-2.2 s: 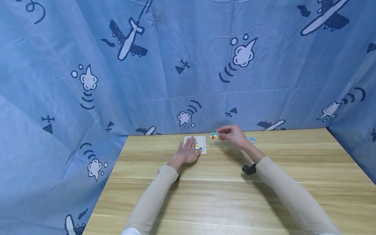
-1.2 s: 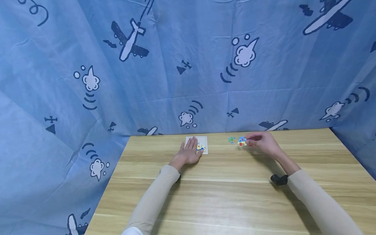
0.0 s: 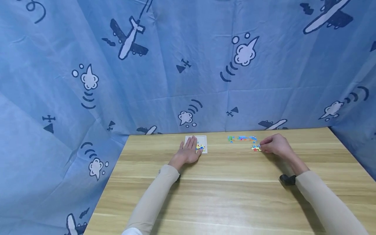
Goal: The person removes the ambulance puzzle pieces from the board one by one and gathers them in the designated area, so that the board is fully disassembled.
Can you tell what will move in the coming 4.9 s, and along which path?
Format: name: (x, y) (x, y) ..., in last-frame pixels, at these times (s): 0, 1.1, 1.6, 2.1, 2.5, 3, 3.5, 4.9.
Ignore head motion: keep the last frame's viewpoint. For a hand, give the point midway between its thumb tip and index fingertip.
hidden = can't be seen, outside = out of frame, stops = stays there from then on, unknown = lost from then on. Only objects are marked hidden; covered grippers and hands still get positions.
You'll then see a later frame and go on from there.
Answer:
right hand: (266, 147) (264, 142) (244, 134) (223, 138) (211, 141) (204, 141) (203, 143) (204, 140)

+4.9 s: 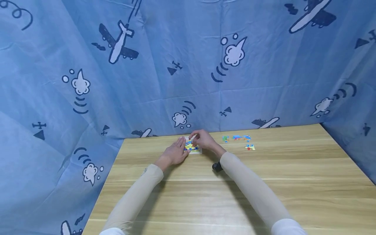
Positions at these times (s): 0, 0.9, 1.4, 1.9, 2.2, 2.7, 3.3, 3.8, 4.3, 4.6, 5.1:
yellow and blue cross-shaped puzzle piece: (192, 140) (196, 135) (213, 131) (231, 140) (236, 145) (238, 147) stops
right hand: (198, 140) (204, 131) (221, 128) (240, 137) (244, 141) (246, 143) (247, 145) (247, 145) (246, 143) (241, 138) (222, 134)

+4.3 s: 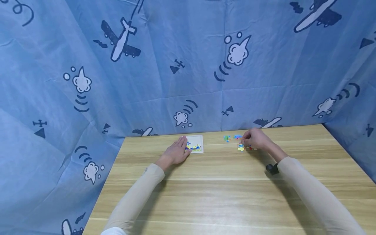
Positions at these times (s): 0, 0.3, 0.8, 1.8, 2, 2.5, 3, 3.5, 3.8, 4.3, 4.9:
right hand: (248, 143) (243, 137) (223, 134) (197, 141) (196, 142) (194, 145) (194, 144) (194, 144) (195, 143) stops

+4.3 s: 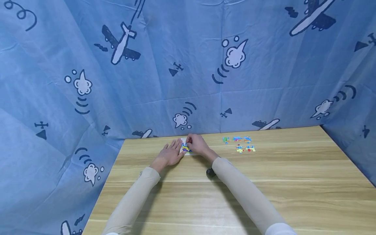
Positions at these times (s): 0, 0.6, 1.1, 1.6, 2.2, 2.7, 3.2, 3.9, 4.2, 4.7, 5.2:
puzzle piece with blue ambulance windows: (185, 145) (185, 144) (186, 141) (191, 139) (200, 138) (210, 140) (222, 145) (229, 148) stops
right hand: (194, 144) (194, 143) (195, 140) (199, 137) (208, 136) (218, 137) (230, 141) (237, 145) stops

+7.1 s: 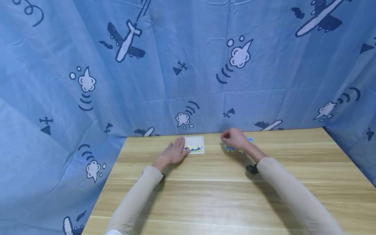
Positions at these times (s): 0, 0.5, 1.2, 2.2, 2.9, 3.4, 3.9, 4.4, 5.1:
yellow corner puzzle piece with blue wheel: (199, 149) (199, 149) (199, 149) (199, 149) (199, 148) (201, 145) (207, 142) (213, 141) (229, 142)
left hand: (193, 144) (201, 149) unknown
right hand: (228, 139) (210, 146) (205, 149) (205, 149) (206, 147) (207, 143) (215, 142) (221, 141) (238, 142)

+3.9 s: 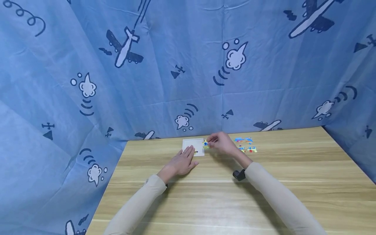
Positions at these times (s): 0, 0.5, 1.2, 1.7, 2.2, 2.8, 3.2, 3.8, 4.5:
yellow corner puzzle piece with blue wheel: (206, 144) (212, 143) (228, 143) (241, 147) (251, 155) (257, 159) stops
right hand: (214, 144) (221, 142) (237, 142) (250, 146) (260, 154) (265, 158) (265, 157) (264, 158) (260, 145)

